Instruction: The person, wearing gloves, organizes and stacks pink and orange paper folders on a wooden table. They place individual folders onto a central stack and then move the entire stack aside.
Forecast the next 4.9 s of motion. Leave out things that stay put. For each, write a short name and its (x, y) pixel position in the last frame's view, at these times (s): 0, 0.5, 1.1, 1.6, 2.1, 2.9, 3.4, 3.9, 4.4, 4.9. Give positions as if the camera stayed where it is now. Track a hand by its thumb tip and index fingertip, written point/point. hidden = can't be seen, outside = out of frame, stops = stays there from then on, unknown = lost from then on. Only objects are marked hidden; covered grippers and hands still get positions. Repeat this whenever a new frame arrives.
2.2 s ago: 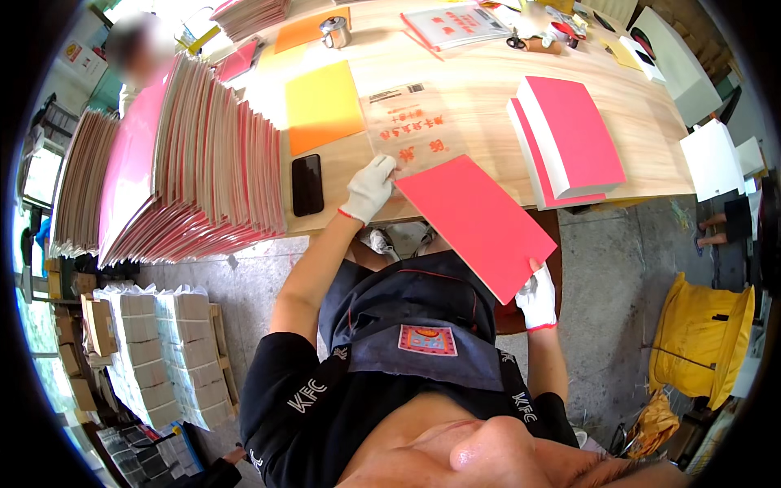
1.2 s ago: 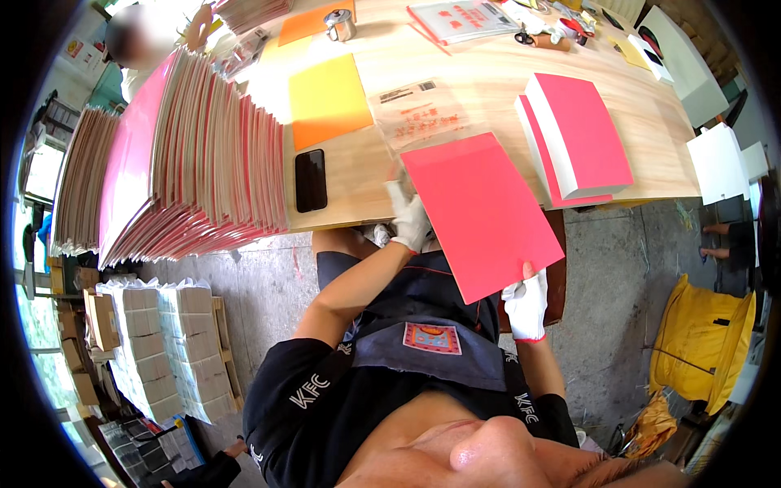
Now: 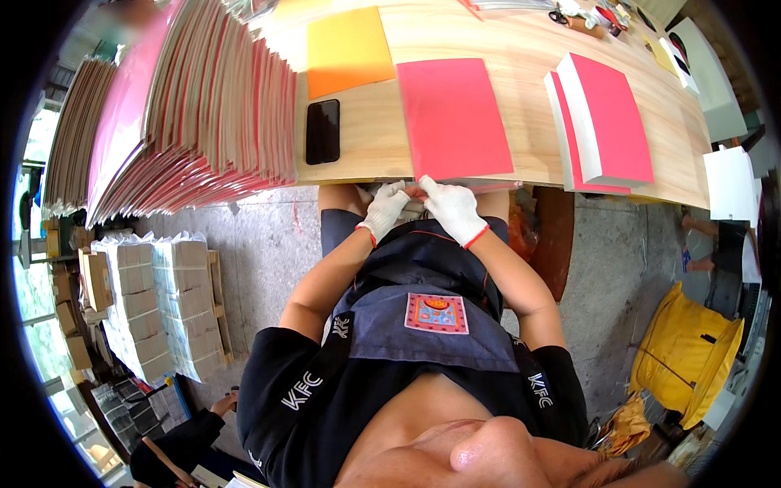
pink paper set: (454, 118) (457, 128) (445, 133) (435, 119) (112, 88) (129, 95) stops
clear printed plastic bag: (454, 122) (457, 132) (445, 133) (435, 119) (112, 88) (129, 95) stops
orange paper sheet: (348, 51) (348, 51) (348, 51) (348, 51) (348, 51) (348, 51) (343, 44) (334, 12) (584, 33) (597, 127)
pink paper set: (611, 118) (611, 118) (611, 118) (611, 118) (611, 118) (611, 118) (611, 118) (616, 113) (645, 98) (634, 108)
left hand: (411, 187)/(417, 194) (403, 197)/(403, 196) (401, 186)/(396, 178) (389, 150)/(389, 133) (54, 211)/(56, 181) (388, 105)/(381, 80) (358, 77)/(354, 73) (331, 33)/(335, 30) (551, 62)/(575, 45) (612, 223)/(629, 207)
right hand: (428, 196)/(429, 189) (563, 257)/(566, 261) (498, 185)/(504, 187) (490, 187)/(482, 189) (231, 47)/(244, 73) (454, 130)/(467, 110) (449, 132)/(462, 116) (596, 149)/(619, 138) (656, 156)/(660, 146) (613, 142)/(619, 138)

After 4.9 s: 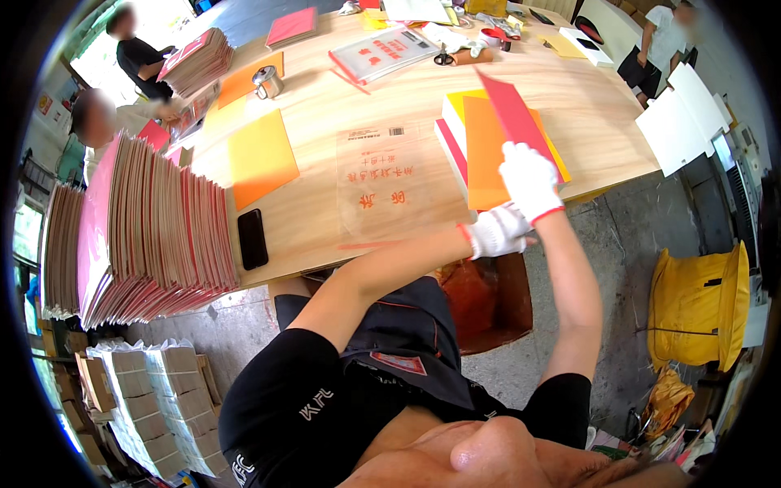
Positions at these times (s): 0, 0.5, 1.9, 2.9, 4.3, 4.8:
orange paper sheet: (487, 156) (554, 175) (556, 177) (463, 261) (385, 330) (401, 287)
pink paper set: (516, 120) (498, 128) (502, 127) (396, 203) (347, 245) (334, 223)
light blue paper sheet: hidden hidden (482, 155) (482, 155) (502, 132) (384, 181)
left hand: (533, 242)/(546, 219) (371, 224)/(361, 201) (362, 252)/(356, 228) (393, 236)/(395, 223) (322, 277)/(346, 266) (318, 261)/(336, 247)
right hand: (506, 163)/(513, 156) (504, 182)/(509, 172) (506, 175)/(509, 168) (504, 178)/(507, 161) (510, 174)/(516, 170) (412, 260)/(410, 250)

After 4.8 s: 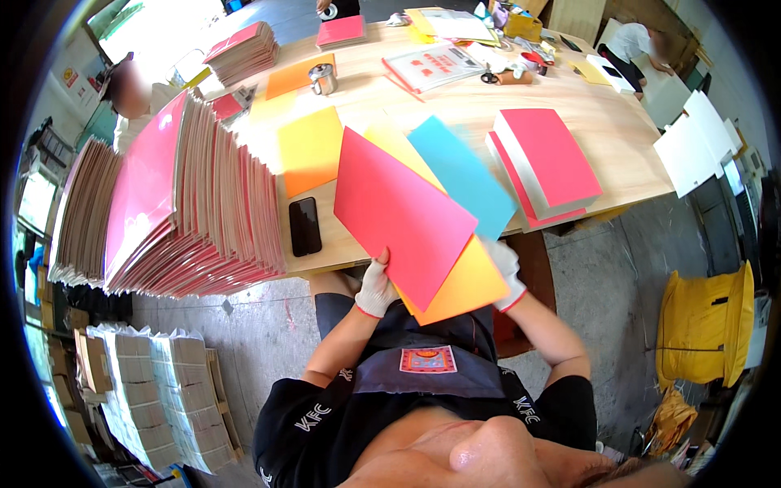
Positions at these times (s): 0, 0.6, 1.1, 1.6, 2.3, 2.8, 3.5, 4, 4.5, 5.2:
clear printed plastic bag: (428, 157) (428, 157) (428, 157) (428, 157) (428, 157) (428, 157) (431, 167) (434, 157) (422, 171) (423, 202)
orange paper sheet: (466, 278) (474, 254) (514, 207) (423, 198) (437, 203) hidden hidden hidden hidden hidden
pink paper set: (400, 215) (408, 228) (426, 196) (423, 202) (436, 207) (490, 270) (486, 250) (478, 241) (468, 252) (424, 200)
light blue paper sheet: (464, 177) (468, 198) (485, 137) hidden hidden hidden hidden hidden hidden hidden
left hand: (383, 250)/(399, 239) (412, 251)/(412, 245) (347, 209)/(319, 184) (374, 200)/(370, 184) (388, 203)/(378, 191) (403, 224)/(404, 207) (400, 222)/(405, 213) (398, 203)/(410, 192) (441, 221)/(440, 212) (425, 274)/(433, 273)
right hand: (471, 256)/(469, 247) (479, 258)/(477, 246) (502, 219)/(505, 207) (472, 212)/(476, 201) (484, 226)/(484, 224) (551, 296)/(539, 281) (537, 281)/(533, 271) (525, 281)/(520, 270) (504, 304)/(500, 291) (450, 271)/(439, 266)

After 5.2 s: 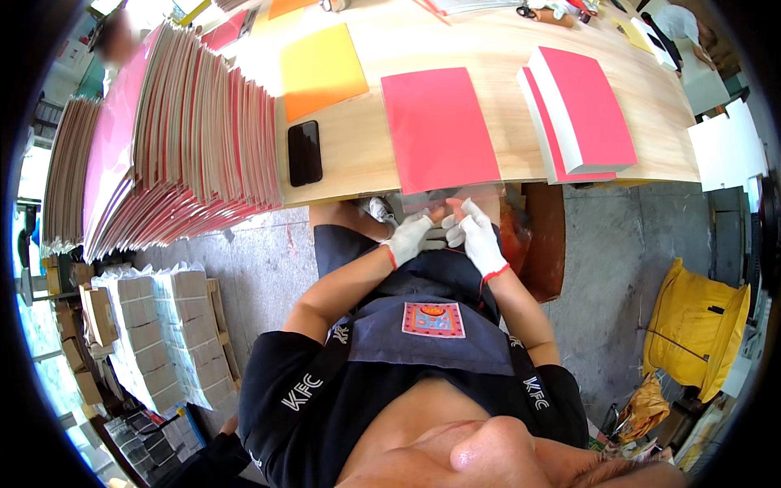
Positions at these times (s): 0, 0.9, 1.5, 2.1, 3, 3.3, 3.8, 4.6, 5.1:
clear printed plastic bag: (438, 134) (437, 141) (425, 147) (111, 118) (114, 125) stops
pink paper set: (438, 131) (437, 138) (423, 146) (126, 102) (114, 125) stops
stack of printed plastic bags: outside outside outside outside outside outside outside outside (430, 51)
left hand: (433, 212)/(442, 211) (388, 210)/(389, 201) (379, 199)/(374, 194) (87, 255)/(77, 228) (362, 220)/(364, 199) (422, 164)/(427, 139) (418, 105)/(416, 92) (415, 108)/(416, 95) (357, 79)/(374, 77)
right hand: (460, 213)/(449, 206) (550, 247)/(549, 243) (485, 186)/(488, 192) (236, 82)/(246, 105) (433, 132)/(442, 117) (448, 115)/(458, 98) (439, 50)/(447, 35) (451, 3)/outside (473, 88)/(455, 86)

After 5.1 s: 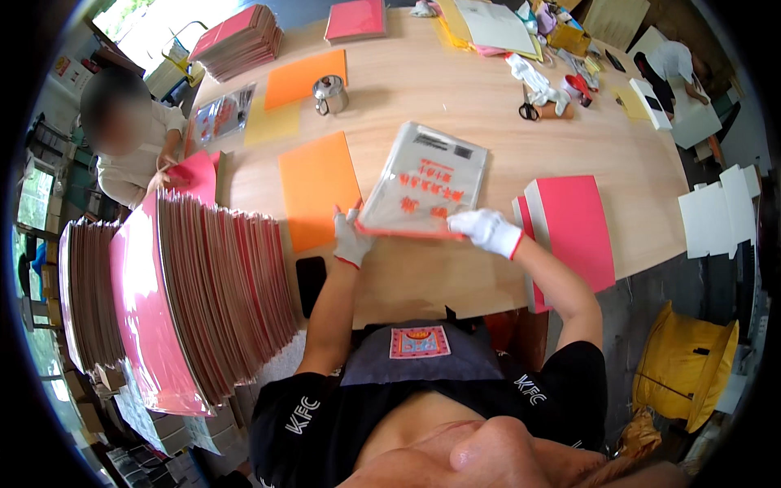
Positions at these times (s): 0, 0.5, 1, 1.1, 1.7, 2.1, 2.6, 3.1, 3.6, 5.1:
stack of printed plastic bags: (426, 182) (429, 233) (431, 231) (431, 232) (432, 231) (438, 231) stops
thin stack of orange paper: (321, 189) (321, 189) (321, 189) (321, 189) (321, 189) (321, 189) (321, 189) (321, 189) (321, 189) (320, 205)
left hand: (355, 206)/(371, 198) (391, 259)/(382, 235) (426, 287)/(431, 271) (426, 281)/(431, 271) (394, 266)/(380, 246) (401, 270)/(391, 250) (361, 240)/(350, 217) (346, 229)/(344, 210) (334, 216)/(330, 213) (362, 219)/(364, 222)
right hand: (465, 228)/(448, 226) (486, 282)/(490, 259) (477, 280)/(492, 262) (478, 279)/(492, 262) (490, 293)/(495, 284) (495, 286)/(505, 277) (472, 298)/(467, 282) (463, 311)/(466, 305) (454, 317)/(459, 313) (370, 242)/(368, 221)

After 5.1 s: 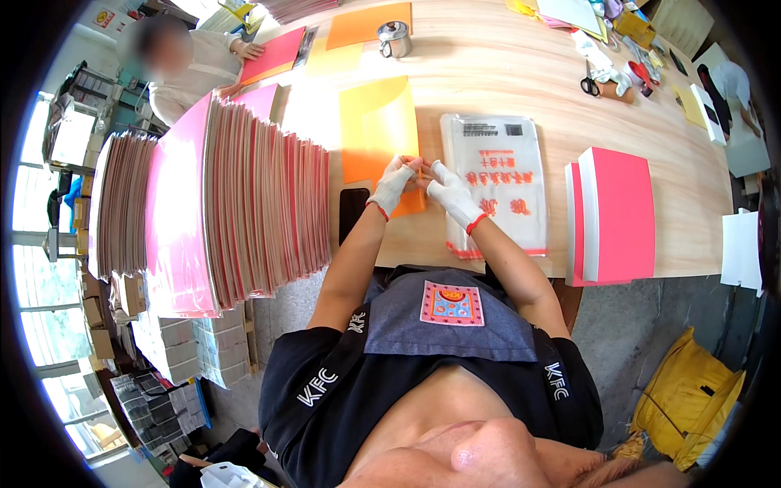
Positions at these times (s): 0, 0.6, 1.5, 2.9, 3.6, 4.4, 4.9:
orange paper sheet: (381, 134) (399, 147) (382, 146) (439, 120) (646, 176) (594, 208) (602, 212)
pink paper sheet: (624, 213) (624, 213) (624, 213) (624, 213) (666, 201) (626, 213) (630, 209)
left hand: (417, 157)/(419, 162) (419, 184)/(409, 171) (421, 177)/(418, 178) (430, 181)/(434, 172) (643, 217)/(660, 221) (505, 283)/(515, 272) (454, 296)/(461, 286)
right hand: (422, 180)/(422, 161) (439, 168)/(441, 155) (422, 199)/(420, 175) (582, 231)/(598, 215) (657, 273)/(661, 263) (583, 252)/(604, 241) (602, 258)/(615, 251)

